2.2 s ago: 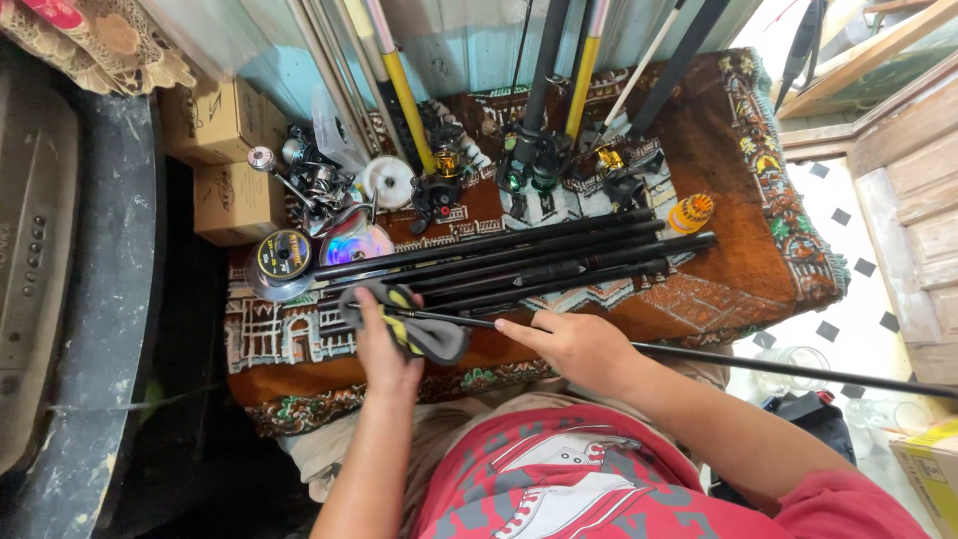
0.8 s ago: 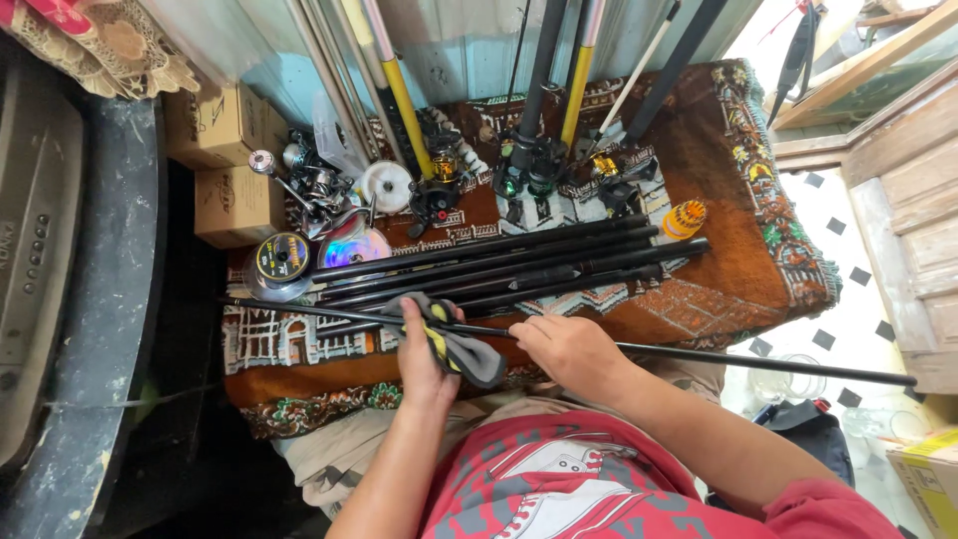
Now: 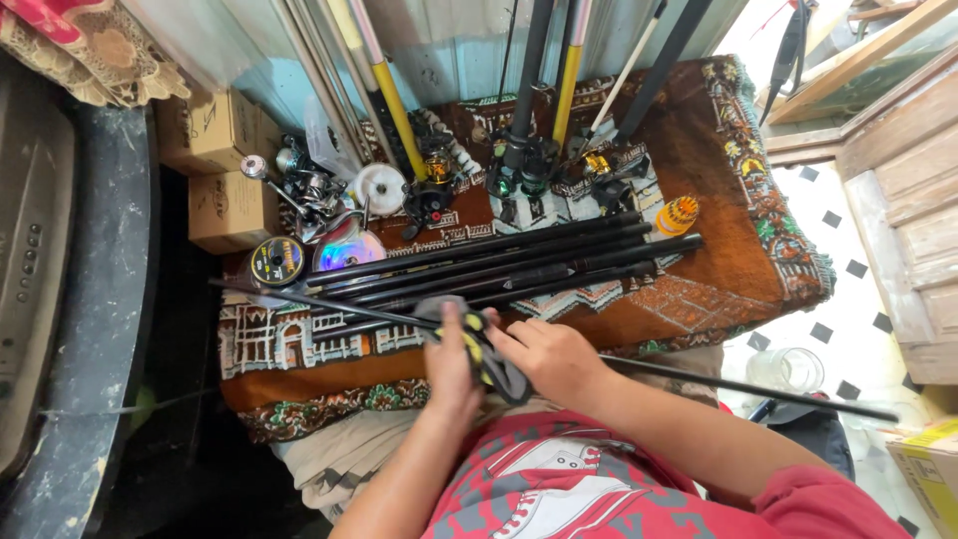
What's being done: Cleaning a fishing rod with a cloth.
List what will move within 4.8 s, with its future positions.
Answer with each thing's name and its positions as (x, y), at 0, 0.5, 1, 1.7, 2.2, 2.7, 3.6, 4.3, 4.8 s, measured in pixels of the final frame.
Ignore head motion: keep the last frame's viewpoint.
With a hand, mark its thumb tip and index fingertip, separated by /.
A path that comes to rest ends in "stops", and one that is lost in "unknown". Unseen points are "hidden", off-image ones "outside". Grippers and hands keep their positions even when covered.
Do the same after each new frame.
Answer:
black telescopic fishing rod: (557, 349) (619, 350) (641, 350) (673, 351) (656, 353) (696, 364) (692, 354) (655, 354) (627, 344)
grey and yellow cloth: (479, 349) (459, 343) (448, 340) (470, 348) (476, 357) (483, 359) (444, 344) (475, 348) (413, 331)
left hand: (445, 303)/(457, 306) (418, 302)/(443, 302) (404, 303)/(432, 304) (424, 312)/(451, 312) (430, 319)/(449, 320) (443, 316)/(455, 314) (402, 304)/(423, 305) (393, 328)/(442, 296) (369, 296)/(392, 292)
right hand: (503, 344)/(485, 327) (507, 339)/(503, 328) (507, 343)/(505, 330) (503, 347)/(500, 330) (496, 350)/(495, 337) (496, 352)/(497, 342) (517, 347)/(517, 333) (504, 346)/(507, 335) (517, 345)/(519, 332)

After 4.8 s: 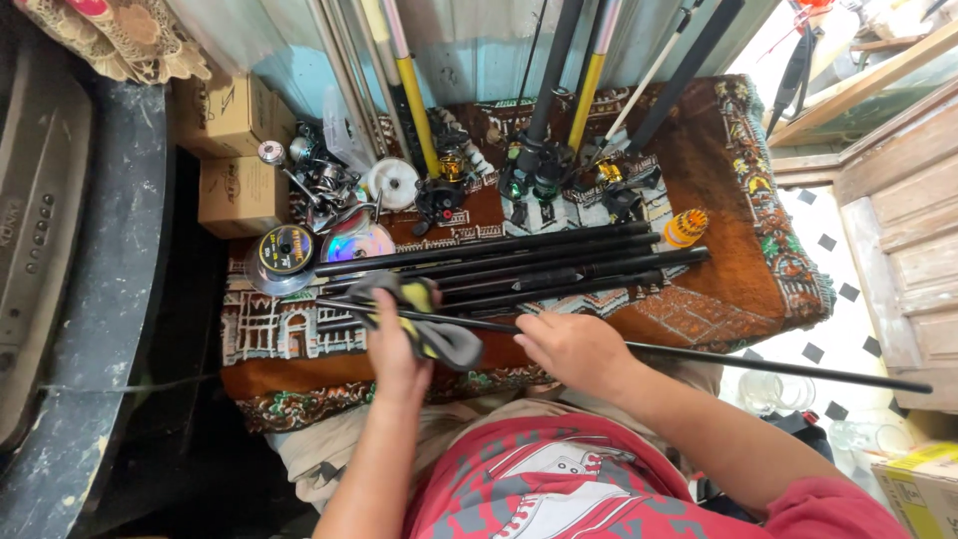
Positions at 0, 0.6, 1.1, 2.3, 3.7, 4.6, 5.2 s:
black telescopic fishing rod: (629, 344) (581, 340) (560, 341) (585, 344) (685, 363) (718, 364) (738, 358)
grey and yellow cloth: (416, 320) (427, 324) (464, 336) (463, 339) (487, 345) (495, 350) (510, 363)
left hand: (374, 283)/(396, 280) (380, 294)/(410, 291) (430, 304)/(438, 296) (421, 306)/(442, 300) (450, 324)/(468, 320) (466, 320)/(483, 304) (500, 333)/(490, 319)
right hand: (520, 339)/(522, 326) (524, 342)/(526, 330) (510, 343)/(510, 330) (508, 347)/(517, 338) (506, 346)/(512, 339) (501, 345)/(511, 338) (518, 346)/(522, 341)

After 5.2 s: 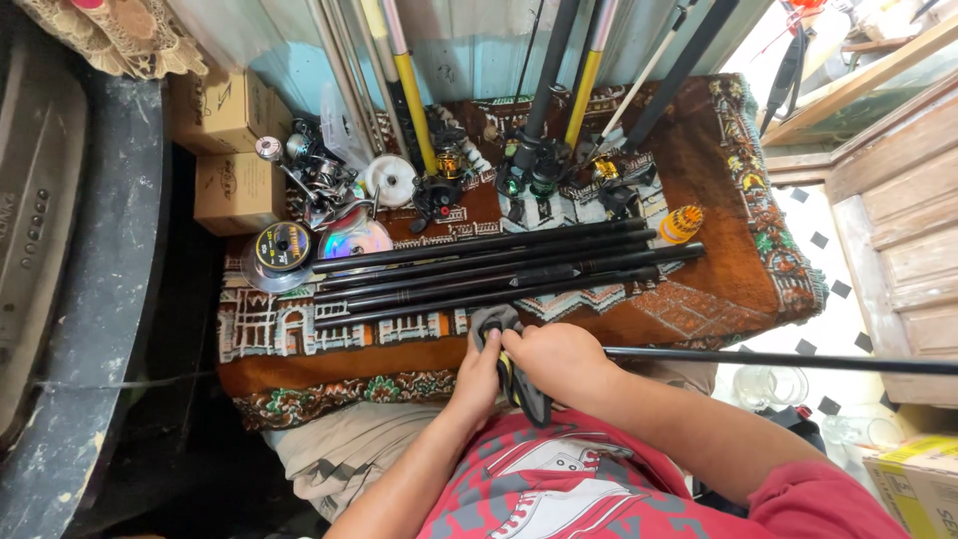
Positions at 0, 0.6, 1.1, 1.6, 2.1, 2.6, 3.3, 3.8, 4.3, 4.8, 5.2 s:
black telescopic fishing rod: (733, 356) (736, 316) (737, 331) (740, 363) (732, 365) (739, 374) (722, 390) (666, 366) (629, 356) (583, 343) (567, 349)
grey and yellow cloth: (507, 362) (499, 368) (504, 368) (509, 365) (503, 358) (515, 356) (500, 354) (450, 331) (427, 326) (434, 326) (482, 345)
left hand: (497, 333)/(487, 319) (489, 336)/(502, 336) (486, 337)/(499, 333) (481, 331)/(510, 327) (498, 340)/(478, 304) (496, 339)/(500, 303) (472, 323)/(483, 306) (409, 306)/(433, 305) (384, 300)/(402, 303) (402, 302)/(410, 301) (457, 320)/(453, 303)
right hand: (515, 345)/(519, 340) (496, 345)/(501, 354) (506, 344)/(510, 348) (525, 355)/(527, 344) (519, 362)/(531, 356) (514, 338)/(528, 335) (514, 346)/(526, 344) (519, 347)/(531, 341) (529, 350)/(539, 343) (528, 346)/(538, 339) (513, 353)/(522, 343)

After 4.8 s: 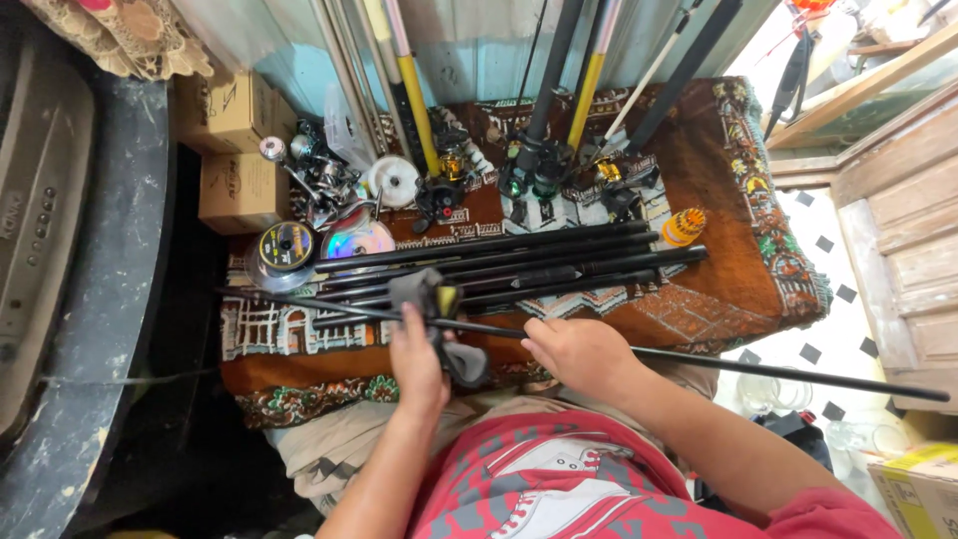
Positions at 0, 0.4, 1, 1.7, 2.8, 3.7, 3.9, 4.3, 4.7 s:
black telescopic fishing rod: (584, 343) (568, 349) (600, 346) (641, 352) (684, 314) (695, 313) (691, 316) (646, 315) (635, 321)
grey and yellow cloth: (436, 325) (483, 344) (450, 327) (477, 339) (478, 321) (477, 317) (455, 310) (475, 318) (433, 309)
left hand: (403, 300)/(411, 299) (458, 319)/(454, 301) (423, 309)/(432, 305) (452, 310)/(457, 300) (459, 287)/(471, 280) (468, 296)/(475, 275) (430, 287)/(440, 279) (454, 288)/(462, 283) (399, 281)/(421, 289)
right hand: (529, 346)/(539, 339) (514, 353)/(523, 342) (529, 345)/(541, 340) (506, 338)/(518, 333) (481, 302)/(493, 298) (480, 302)/(488, 295) (490, 300)/(496, 291) (480, 306)/(483, 296) (503, 311)/(507, 302)

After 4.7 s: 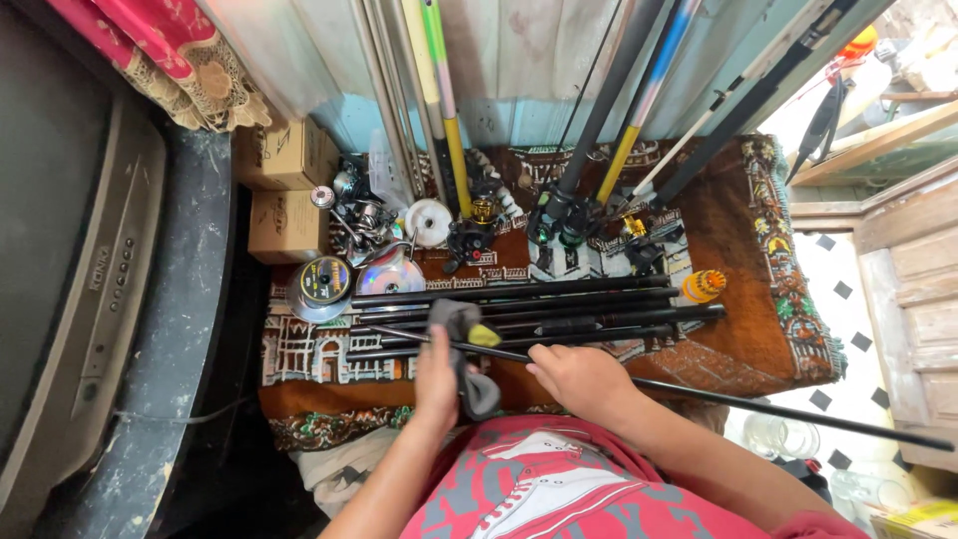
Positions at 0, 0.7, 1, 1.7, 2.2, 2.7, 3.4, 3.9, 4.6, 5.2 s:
black telescopic fishing rod: (662, 386) (616, 383) (604, 377) (607, 374) (625, 382) (654, 382) (671, 380) (681, 384) stops
grey and yellow cloth: (464, 355) (498, 376) (495, 369) (483, 356) (514, 370) (513, 367) (488, 366) (505, 371) (514, 365) (463, 348)
left hand: (434, 328)/(452, 334) (483, 347)/(487, 344) (487, 344)/(485, 344) (469, 335)/(467, 325) (508, 347)/(512, 341) (503, 341)/(509, 347) (458, 333)/(482, 350) (493, 339)/(502, 351) (516, 354)/(517, 339) (462, 337)/(406, 300)

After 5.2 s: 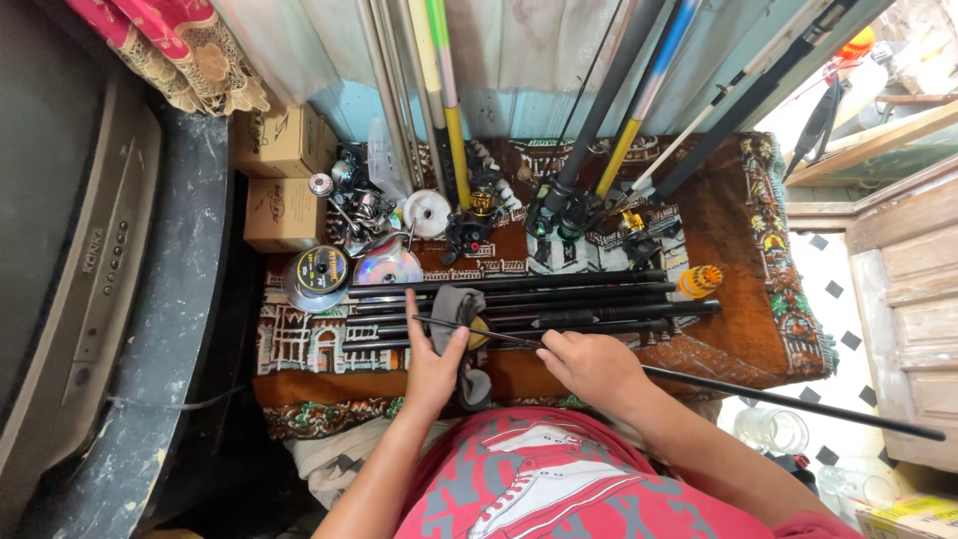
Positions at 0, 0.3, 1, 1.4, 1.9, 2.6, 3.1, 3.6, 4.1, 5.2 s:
black telescopic fishing rod: (677, 376) (698, 384) (736, 386) (737, 384) (737, 376) (735, 335) (704, 375) (727, 367) (731, 362) (637, 343)
grey and yellow cloth: (461, 341) (494, 355) (509, 352) (520, 345) (521, 346) (513, 353) (508, 352) (501, 354) (537, 323) (458, 329)
left hand: (461, 330)/(405, 292) (504, 355)/(487, 305) (526, 370)/(506, 310) (533, 375)/(510, 310) (532, 380)/(511, 315) (531, 386)/(511, 328) (528, 378)/(514, 318) (522, 368)/(512, 330) (518, 369)/(509, 320) (424, 311)/(436, 292)
right hand: (544, 356)/(554, 350) (540, 356)/(551, 352) (532, 352)/(544, 347) (526, 347)/(538, 346) (527, 344)/(537, 349) (517, 356)/(523, 352) (510, 357)/(523, 352) (501, 354)/(501, 340) (498, 351)/(489, 330) (559, 347)/(565, 324)

